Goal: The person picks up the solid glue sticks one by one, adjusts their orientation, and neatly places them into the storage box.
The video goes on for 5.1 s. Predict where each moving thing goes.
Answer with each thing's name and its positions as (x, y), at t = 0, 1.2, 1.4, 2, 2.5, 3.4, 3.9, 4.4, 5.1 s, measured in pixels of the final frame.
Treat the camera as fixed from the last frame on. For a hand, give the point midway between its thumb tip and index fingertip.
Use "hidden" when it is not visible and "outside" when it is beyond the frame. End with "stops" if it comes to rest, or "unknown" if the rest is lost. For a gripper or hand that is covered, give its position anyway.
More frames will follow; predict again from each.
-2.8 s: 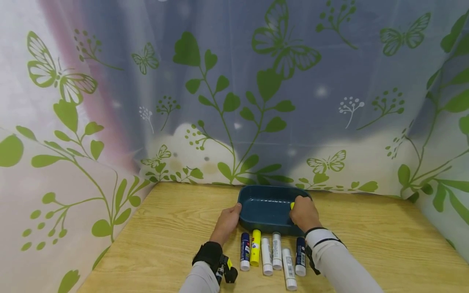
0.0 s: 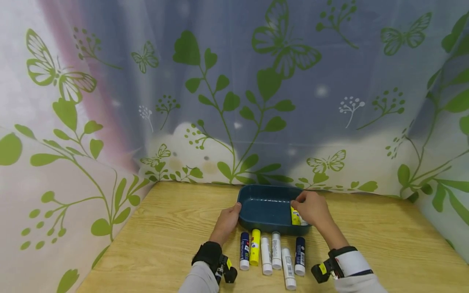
dark blue glue stick: (300, 256) (300, 256) (303, 257) (307, 257) (307, 257) (307, 258) (307, 256) (308, 256) (308, 249)
right hand: (291, 201) (296, 238) (296, 240) (300, 247) (300, 248) (300, 248) (301, 249) (301, 249) (301, 241)

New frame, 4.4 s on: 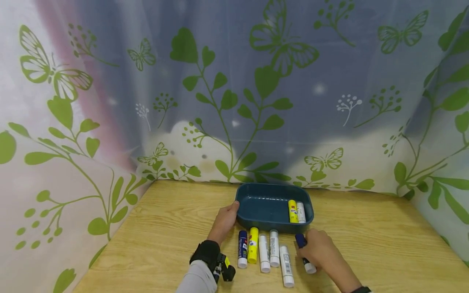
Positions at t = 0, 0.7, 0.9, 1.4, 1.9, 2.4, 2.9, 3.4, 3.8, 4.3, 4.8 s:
dark blue glue stick: (306, 254) (305, 246) (304, 240) (303, 224) (300, 216) (300, 211) (300, 203) (297, 190) (295, 186) (293, 190) (291, 200)
right hand: (299, 246) (299, 239) (298, 233) (298, 218) (294, 210) (294, 207) (294, 200) (293, 187) (290, 184) (288, 189) (286, 196)

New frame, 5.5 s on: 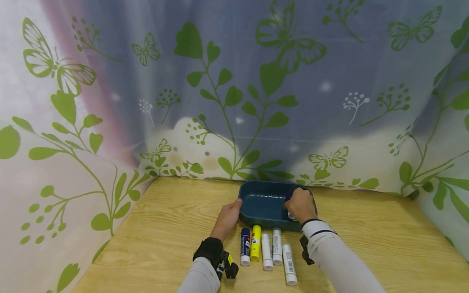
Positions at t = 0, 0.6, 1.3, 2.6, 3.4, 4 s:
dark blue glue stick: (292, 206) (288, 207) (287, 208) (286, 209) (286, 208) (279, 208)

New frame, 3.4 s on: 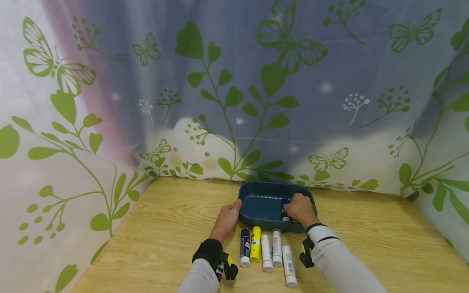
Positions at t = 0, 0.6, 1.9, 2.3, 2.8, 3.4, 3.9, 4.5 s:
right hand: (286, 205) (286, 205) (291, 194) (289, 197) (282, 215) (283, 245) (281, 256) (285, 255)

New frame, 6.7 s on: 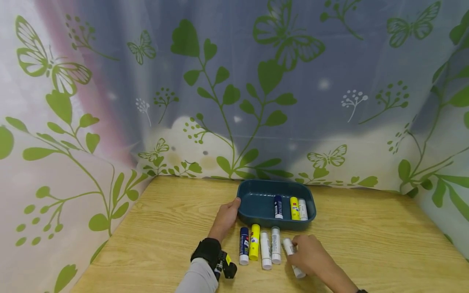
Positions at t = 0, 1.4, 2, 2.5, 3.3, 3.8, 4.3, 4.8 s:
white glue stick: (294, 258) (299, 211) (295, 191) (295, 182) (296, 180) (294, 192) (292, 203) (288, 206)
right hand: (288, 250) (294, 204) (289, 189) (291, 183) (291, 177) (288, 188) (287, 199) (284, 200)

